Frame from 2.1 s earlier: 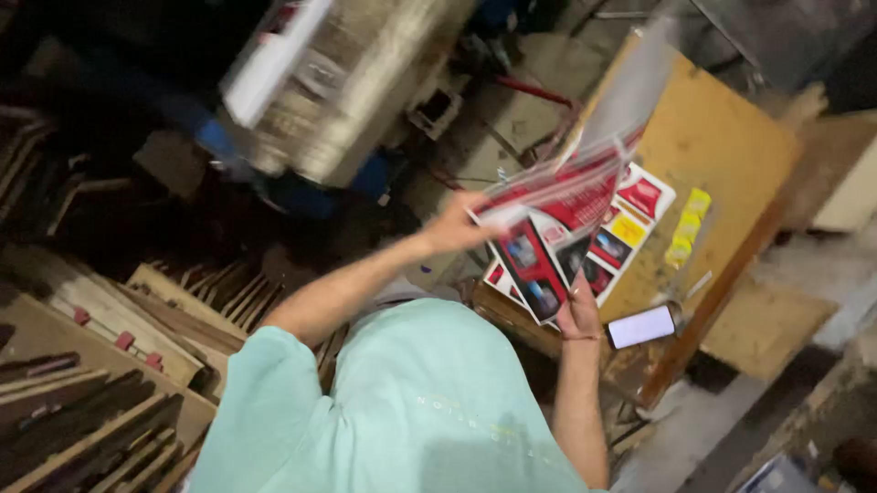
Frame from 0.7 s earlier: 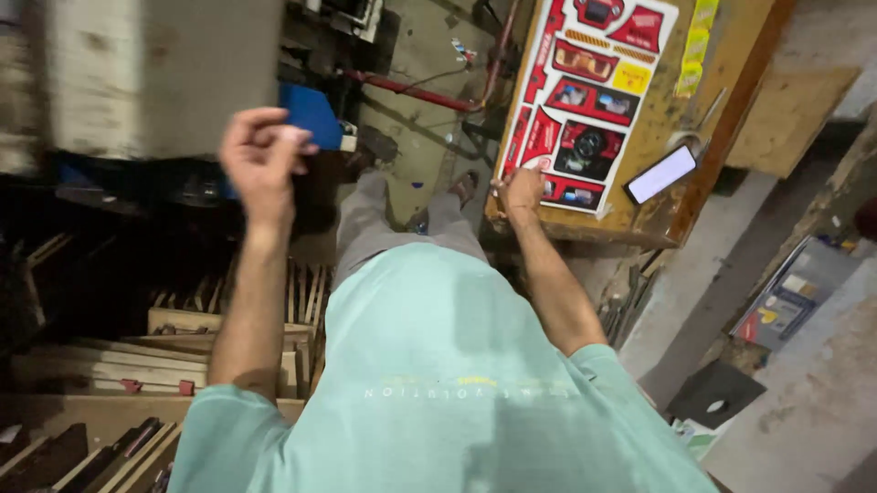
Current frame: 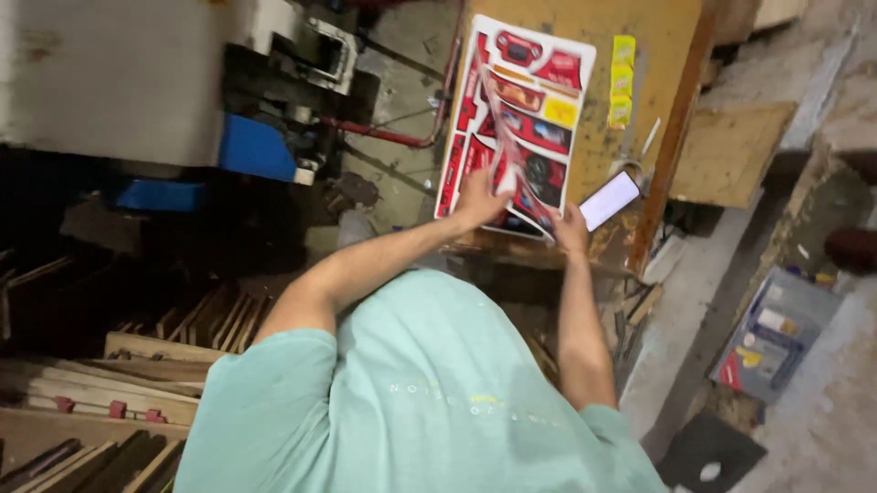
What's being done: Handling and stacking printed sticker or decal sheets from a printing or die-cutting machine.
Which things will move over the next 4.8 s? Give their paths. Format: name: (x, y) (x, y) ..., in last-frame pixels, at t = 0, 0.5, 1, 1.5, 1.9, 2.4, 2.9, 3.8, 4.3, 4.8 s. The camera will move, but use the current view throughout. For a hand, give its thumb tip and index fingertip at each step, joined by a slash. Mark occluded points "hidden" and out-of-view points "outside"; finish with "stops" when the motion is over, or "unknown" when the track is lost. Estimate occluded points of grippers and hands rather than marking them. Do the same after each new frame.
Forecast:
red printed sticker sheet: (510, 144) (398, 19) outside outside outside outside outside hidden hidden hidden
red printed sticker sheet: (466, 144) (466, 144) (466, 144) (466, 144) (521, 139) (505, 136) (413, 55) outside outside outside
red printed sticker sheet: hidden hidden hidden hidden hidden hidden (547, 152) (547, 152) (543, 133) (527, 127)
left hand: (511, 192)/(502, 173) (265, 106)/(255, 87) (196, 40)/(185, 40) (46, 39)/(19, 28) (232, 106)/(220, 90) (476, 207)/(469, 194) (346, 130)/(344, 107) (165, 57)/(149, 51) (287, 122)/(279, 111) (491, 203)/(477, 198)
right hand: (550, 211)/(553, 209) (416, 118)/(423, 85) (338, 42)/(340, 25) (447, 147)/(464, 152) (452, 207)/(470, 212) (487, 203)/(489, 198) (457, 161)/(455, 133) (360, 25)/(362, 24) (448, 200)/(465, 203) (497, 201)/(499, 199)

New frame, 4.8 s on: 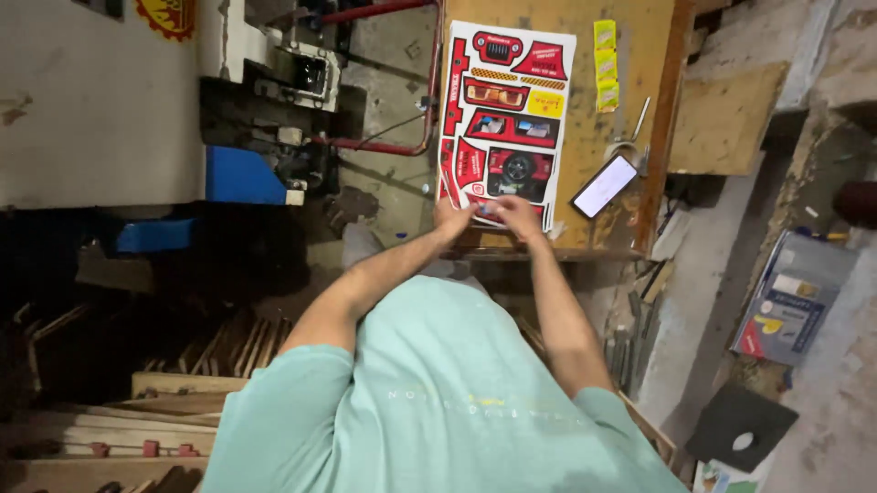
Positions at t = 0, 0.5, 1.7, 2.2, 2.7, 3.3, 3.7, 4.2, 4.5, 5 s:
red printed sticker sheet: (110, 65) (33, 86) hidden hidden hidden hidden hidden hidden hidden hidden
red printed sticker sheet: (507, 126) (382, 106) outside hidden hidden hidden hidden hidden hidden hidden
red printed sticker sheet: hidden (538, 124) (538, 124) (516, 124) (502, 116) (519, 120) (525, 122) (514, 131) (571, 96) (651, 32)
red printed sticker sheet: hidden hidden hidden hidden hidden hidden hidden (467, 160) (508, 129) (473, 99)
left hand: (483, 208)/(469, 204) (345, 173)/(340, 153) outside (384, 199)/(381, 184) (441, 214)/(431, 200) (438, 202)/(447, 201) (437, 201)/(450, 202) (439, 208)/(436, 210) (432, 203)/(430, 203) (426, 199)/(421, 197)
right hand: (489, 205)/(491, 202) (453, 168)/(439, 155) (420, 165)/(437, 169) (439, 201)/(452, 201) (433, 196)/(455, 196) (441, 194)/(460, 197) (443, 197)/(464, 199) (546, 158)/(546, 159) (658, 124)/(659, 140) (758, 17)/(751, 22)

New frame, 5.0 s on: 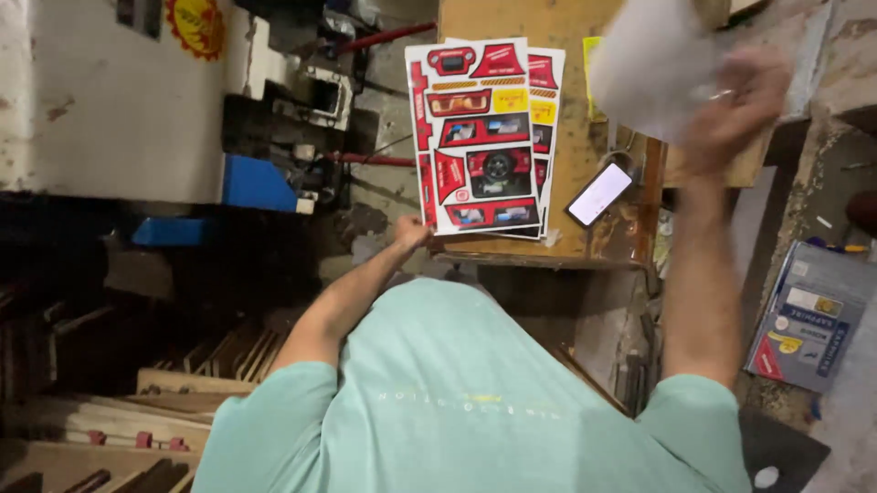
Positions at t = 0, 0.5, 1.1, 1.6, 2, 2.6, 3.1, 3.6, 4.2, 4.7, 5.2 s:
red printed sticker sheet: (655, 66) (507, 192) (498, 188) (523, 187) (484, 202) (514, 190) (190, 8) outside hidden hidden hidden
red printed sticker sheet: (474, 137) (467, 128) (467, 128) (467, 128) (467, 128) (467, 128) (467, 128) (467, 128) (525, 163) (513, 154) (441, 126)
left hand: (431, 231)/(427, 229) (460, 222)/(461, 220) (421, 227)/(426, 226) (417, 235)/(421, 230) (392, 234)/(396, 234) (442, 241)/(446, 236) (188, 142)/(187, 135) (183, 107)/(178, 108) (140, 185)/(135, 183) (442, 224)/(438, 228) (419, 187)/(421, 175)
right hand: (734, 63)/(729, 66) (487, 226)/(488, 214) (512, 257)/(528, 239) (514, 272)/(525, 265) (485, 272)/(502, 253) (493, 264)/(494, 243) (330, 135)/(338, 105) (288, 92)/(293, 82) (499, 250)/(534, 238) (480, 242)/(505, 223) (487, 225)/(477, 201)

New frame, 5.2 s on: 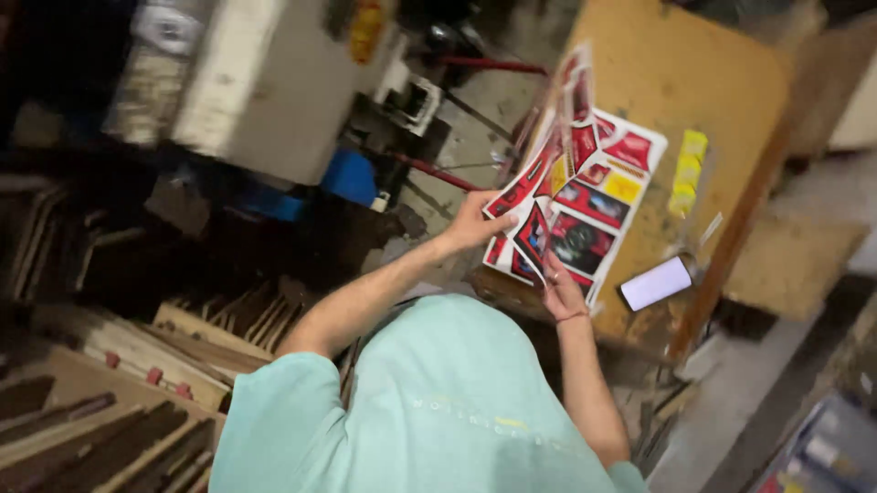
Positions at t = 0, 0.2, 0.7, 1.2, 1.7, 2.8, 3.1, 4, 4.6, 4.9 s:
red printed sticker sheet: (551, 171) (468, 89) (358, 1) (283, 12) (283, 12) (283, 12) (283, 12) hidden hidden hidden
red printed sticker sheet: (596, 212) (596, 212) (596, 212) (596, 212) (595, 198) (452, 78) (365, 18) hidden hidden hidden
left hand: (515, 218)/(518, 207) (395, 159)/(396, 145) (301, 68)/(292, 65) (248, 64)/(235, 53) (351, 146)/(346, 133) (352, 153)/(349, 139) (291, 81)/(285, 76) (263, 93)/(252, 76) (543, 239)/(537, 232) (565, 230)/(573, 201)
right hand: (544, 267)/(541, 243) (496, 204)/(493, 175) (415, 94)/(432, 72) (488, 128)/(491, 129) (497, 248)/(515, 254) (472, 174)/(479, 152) (409, 81)/(429, 64) (477, 238)/(494, 246) (553, 246)/(557, 243) (596, 261)/(581, 253)

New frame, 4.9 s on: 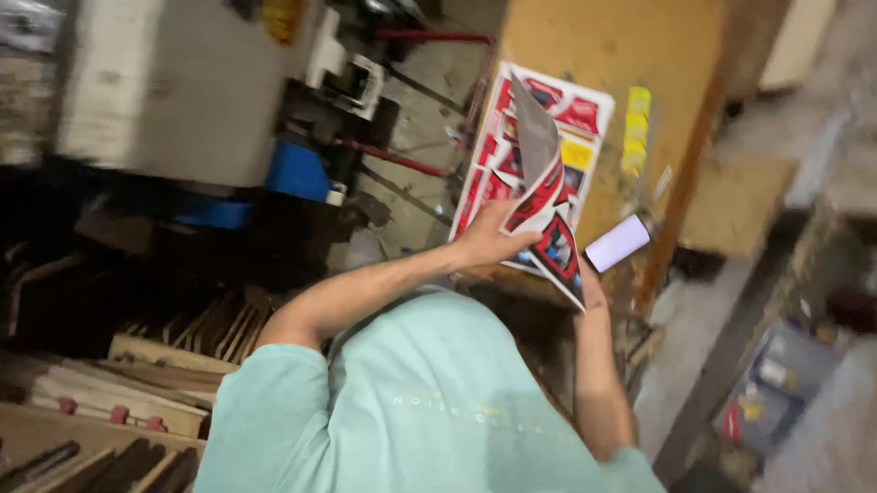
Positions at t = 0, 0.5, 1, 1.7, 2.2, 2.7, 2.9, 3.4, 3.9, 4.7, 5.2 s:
red printed sticker sheet: (541, 192) (298, 5) outside hidden hidden outside outside outside hidden hidden hidden
red printed sticker sheet: (565, 151) (565, 151) (565, 151) (543, 174) (553, 161) (468, 154) (356, 30) outside hidden hidden outside
red printed sticker sheet: hidden hidden hidden hidden hidden (534, 168) (534, 168) (534, 168) (527, 160) (513, 161) (434, 67)
left hand: (538, 234)/(542, 204) (240, 110)/(237, 98) (237, 86)/(229, 86) (332, 168)/(328, 152) (486, 256)/(479, 241) (418, 190)/(424, 166) (278, 122)/(274, 110) (225, 66)/(204, 57) (136, 102)/(121, 82) (493, 217)/(484, 199) (313, 130)/(313, 108)
right hand: (566, 246)/(551, 239) (370, 103)/(387, 75) (358, 65)/(356, 53) (461, 232)/(475, 236) (479, 225)/(490, 228) (494, 217)/(488, 193) (395, 133)/(397, 103) (356, 58)/(358, 42) (430, 212)/(457, 216) (520, 234)/(531, 228) (467, 163)/(469, 138)

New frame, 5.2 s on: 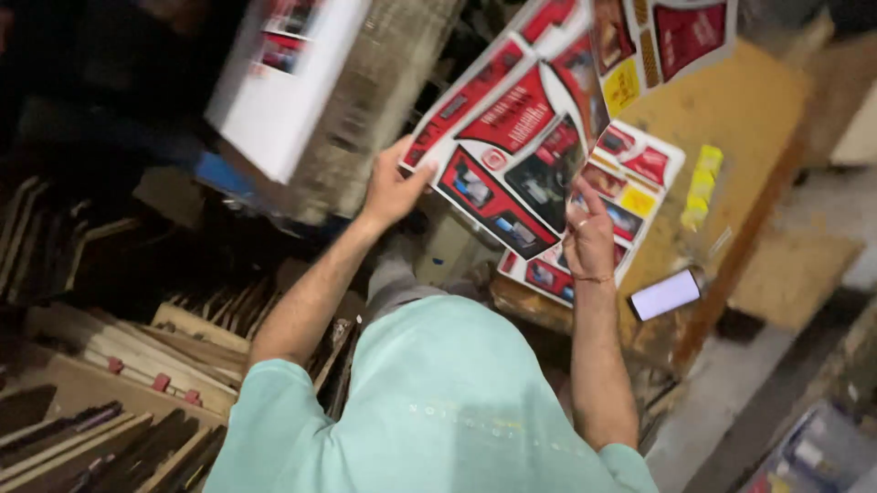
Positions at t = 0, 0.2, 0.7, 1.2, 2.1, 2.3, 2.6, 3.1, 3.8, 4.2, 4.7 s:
red printed sticker sheet: (555, 116) (434, 32) (384, 2) hidden hidden hidden (236, 26) (236, 26) hidden hidden hidden
red printed sticker sheet: (619, 212) (619, 212) (619, 212) (610, 223) (591, 185) (558, 182) (464, 51) (445, 30) (570, 139) (543, 207) (528, 181)
left hand: (434, 164)/(437, 143) (345, 107)/(343, 98) (308, 78)/(300, 76) (285, 121)/(277, 104) (597, 258)/(596, 235) (530, 221)/(538, 193) (342, 118)/(339, 108) (315, 69)/(306, 64) (465, 205)/(471, 190) (474, 222)/(481, 214) (486, 194)/(491, 171)
right hand: (568, 209)/(570, 184) (480, 121)/(492, 101) (451, 81)/(451, 63) (505, 254)/(528, 265) (613, 278)/(607, 263) (583, 260)/(581, 227) (481, 150)/(490, 120) (447, 87)/(455, 67) (578, 216)/(601, 195) (548, 268)/(562, 253) (540, 238)/(529, 226)

